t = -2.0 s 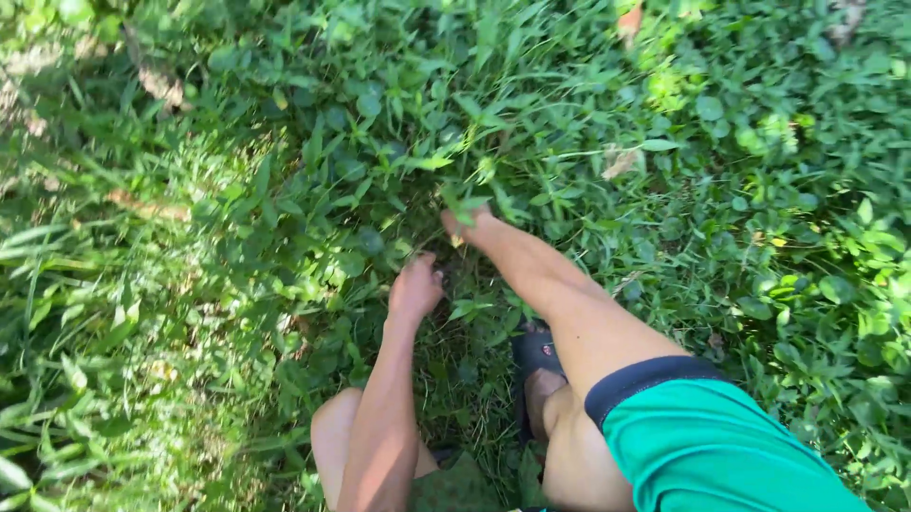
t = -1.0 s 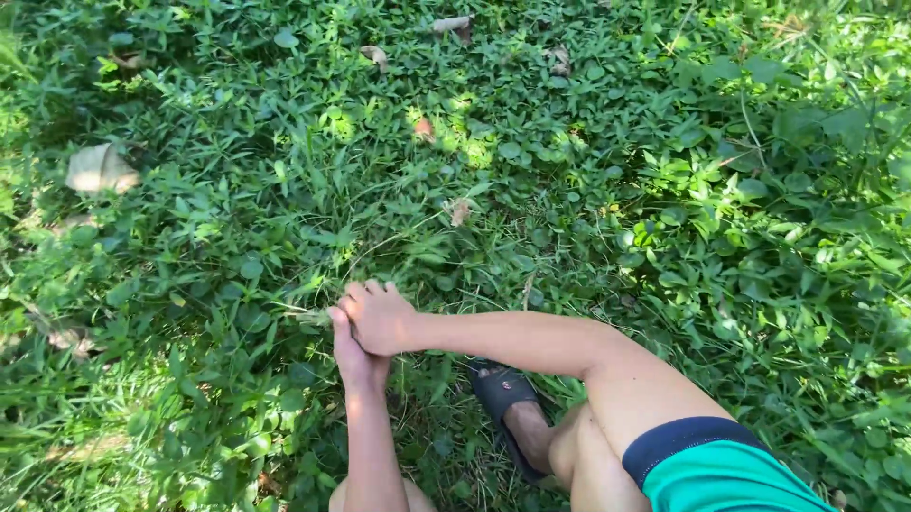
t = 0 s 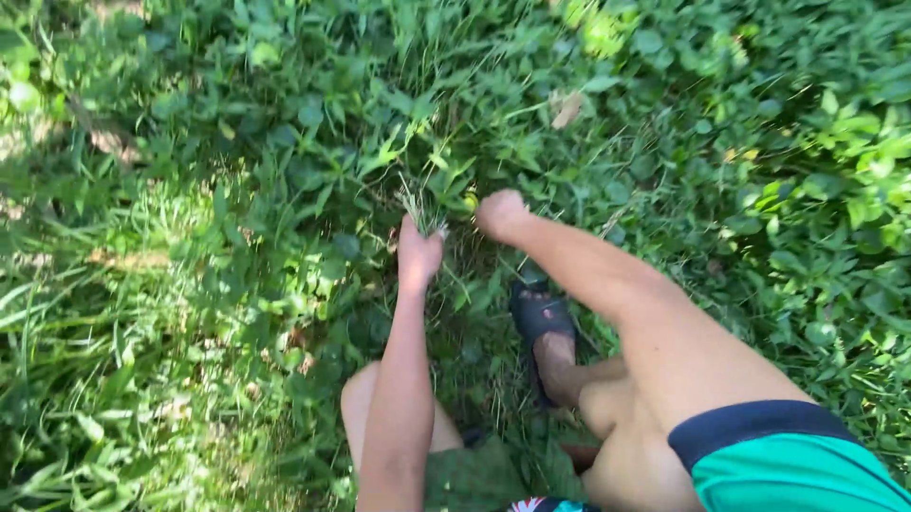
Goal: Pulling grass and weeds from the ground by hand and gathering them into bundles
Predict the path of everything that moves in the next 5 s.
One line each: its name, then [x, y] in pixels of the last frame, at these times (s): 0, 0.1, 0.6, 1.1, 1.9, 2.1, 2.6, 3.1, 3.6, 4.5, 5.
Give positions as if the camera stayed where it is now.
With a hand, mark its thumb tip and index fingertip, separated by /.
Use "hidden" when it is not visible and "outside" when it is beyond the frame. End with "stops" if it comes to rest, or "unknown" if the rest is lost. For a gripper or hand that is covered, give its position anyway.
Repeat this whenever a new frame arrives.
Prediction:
bundle of green grass and leafy weeds: [420, 213] [417, 217] [416, 205] [344, 204] [389, 210] [383, 204] [409, 230] [403, 246] [394, 203] [369, 208] [350, 207]
left hand: [440, 229]/[426, 213] [437, 230]/[422, 213] [432, 219]/[421, 201] [363, 220]/[351, 204] [396, 231]/[380, 206] [396, 226]/[382, 208] [417, 228]/[404, 219] [415, 236]/[401, 226] [409, 226]/[393, 206] [417, 254]/[361, 196] [367, 216]/[362, 209]
right hand: [486, 222]/[490, 224] [492, 220]/[495, 221] [547, 160]/[550, 147] [425, 226]/[423, 222] [446, 195]/[448, 196] [442, 200]/[445, 202] [450, 202]/[453, 204] [455, 209]/[454, 213] [489, 128]/[499, 146] [378, 236]/[376, 226] [396, 178]/[412, 183]

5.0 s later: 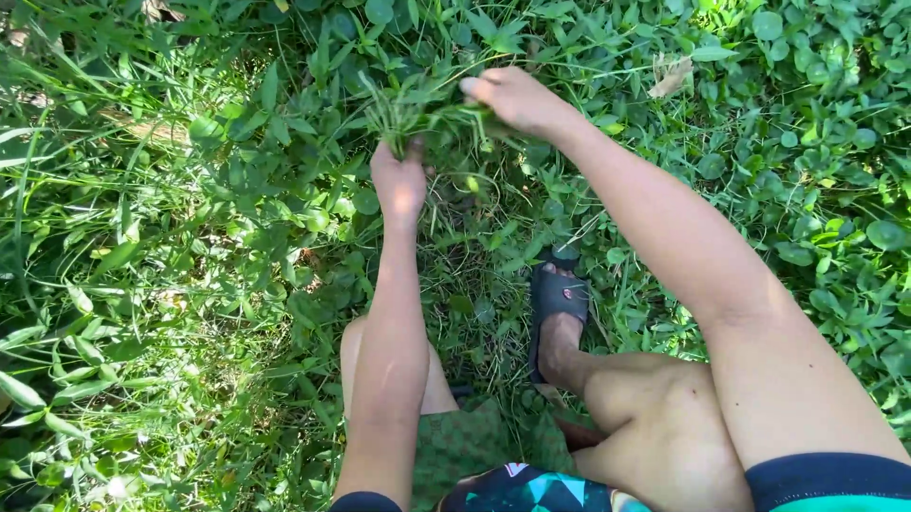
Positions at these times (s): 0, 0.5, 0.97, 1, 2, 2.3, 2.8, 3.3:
bundle of green grass and leafy weeds: [406, 125] [393, 108] [372, 137] [371, 136] [361, 129] [365, 158] [406, 148] [415, 130]
left hand: [421, 140]/[417, 131] [386, 133]/[385, 133] [379, 156]/[375, 155] [378, 156]/[374, 156] [371, 149]/[362, 145] [375, 178]/[359, 173] [415, 171]/[395, 161] [438, 150]/[420, 133]
right hand: [466, 106]/[478, 117] [469, 184]/[456, 165] [461, 162]/[465, 146] [463, 160]/[466, 148] [443, 180]/[448, 167] [396, 198]/[401, 178] [457, 166]/[471, 158] [476, 125]/[479, 133]

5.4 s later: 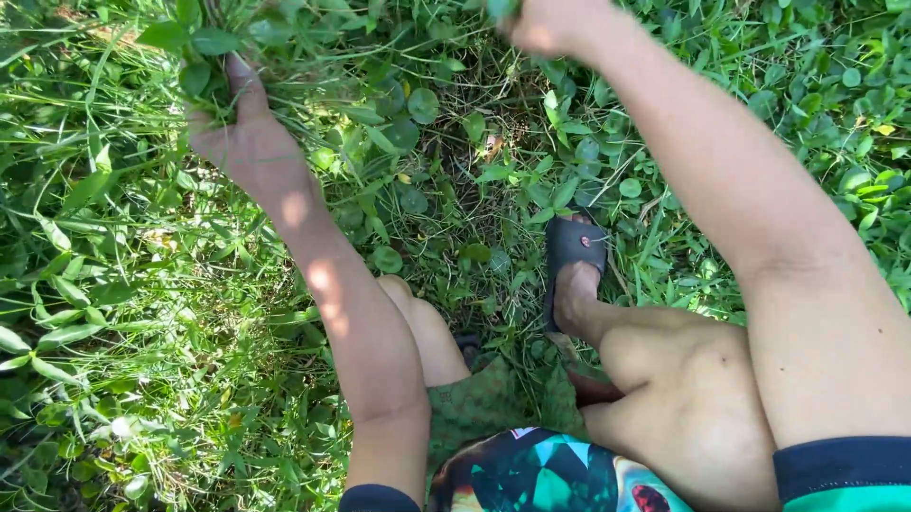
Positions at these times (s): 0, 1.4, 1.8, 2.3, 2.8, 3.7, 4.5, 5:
bundle of green grass and leafy weeds: [235, 64] [336, 49] [94, 174] outside hidden hidden hidden hidden
bundle of long stringy weeds with roots: hidden hidden hidden hidden hidden [416, 53] [416, 53] [494, 59]
left hand: [232, 67]/[210, 58] [370, 84]/[275, 18] [267, 151]/[222, 111] outside [222, 370]/[196, 360] [398, 114]/[375, 67] [435, 107]/[397, 69] [507, 90]/[494, 54]
right hand: [493, 55]/[485, 27] [432, 35]/[403, 20] outside outside [212, 165]/[219, 154] [427, 97]/[406, 89] [430, 80]/[434, 76] [520, 75]/[525, 73]

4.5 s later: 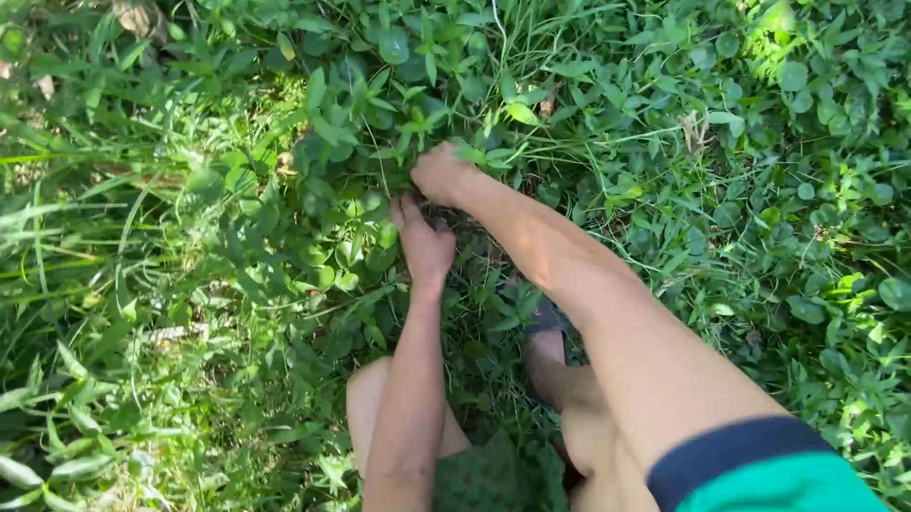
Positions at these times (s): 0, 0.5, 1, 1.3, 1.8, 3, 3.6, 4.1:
bundle of long stringy weeds with roots: [430, 159] [491, 180] [527, 120] [557, 70] [362, 203] [393, 211] [368, 167] [402, 186]
left hand: [440, 217]/[407, 188] [502, 207]/[491, 180] [849, 59]/[866, 33] [522, 71]/[518, 47] [321, 196]/[322, 181] [398, 211]/[392, 216] [340, 197]/[347, 204] [388, 195]/[389, 192]
right hand: [435, 189]/[438, 185] [514, 200]/[518, 196] [800, 109]/[822, 81] [675, 49]/[695, 33] [483, 255]/[482, 249] [467, 177]/[476, 180] outside/[883, 5] [512, 3]/[536, 26]

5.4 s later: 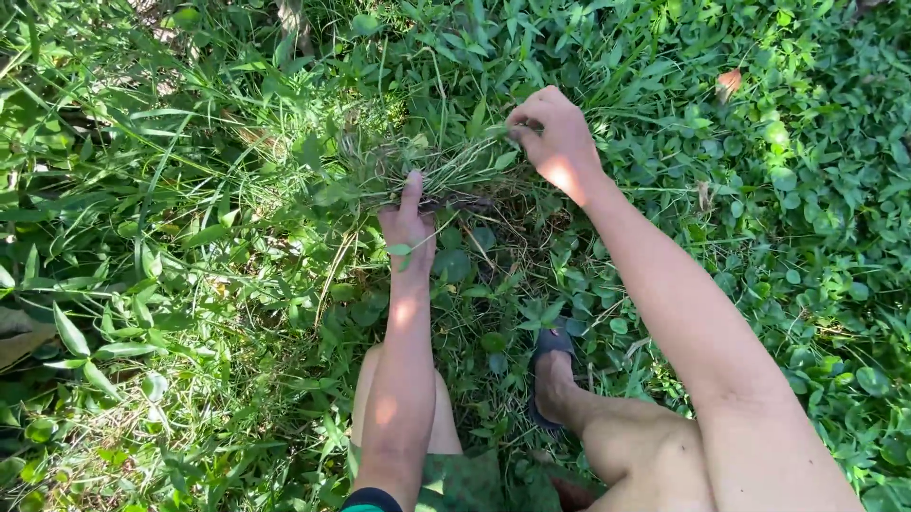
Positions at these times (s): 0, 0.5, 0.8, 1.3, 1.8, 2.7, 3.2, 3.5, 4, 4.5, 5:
bundle of long stringy weeds with roots: [406, 174] [395, 171] [398, 112] hidden hidden hidden hidden hidden hidden hidden hidden
left hand: [412, 178]/[405, 169] [406, 165]/[394, 154] [421, 137]/[401, 128] unknown
right hand: [510, 137]/[508, 122] [461, 174]/[430, 135] [534, 88]/[488, 24] unknown

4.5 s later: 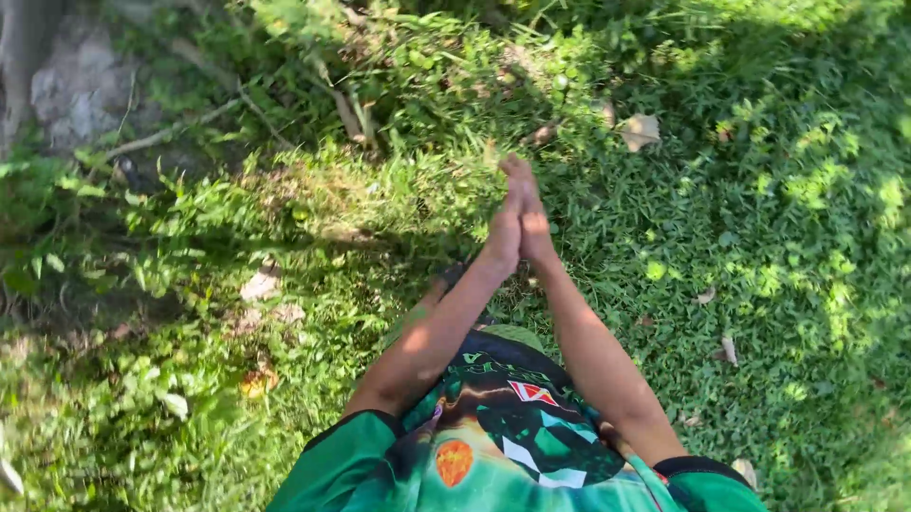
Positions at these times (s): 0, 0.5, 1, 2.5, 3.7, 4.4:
left hand: [503, 187]/[522, 184] [644, 268]/[658, 242] [713, 369]/[740, 345] [831, 13]/[842, 6] outside outside
right hand: [513, 194]/[510, 167] [723, 270]/[676, 231] [692, 325]/[679, 297] outside outside outside

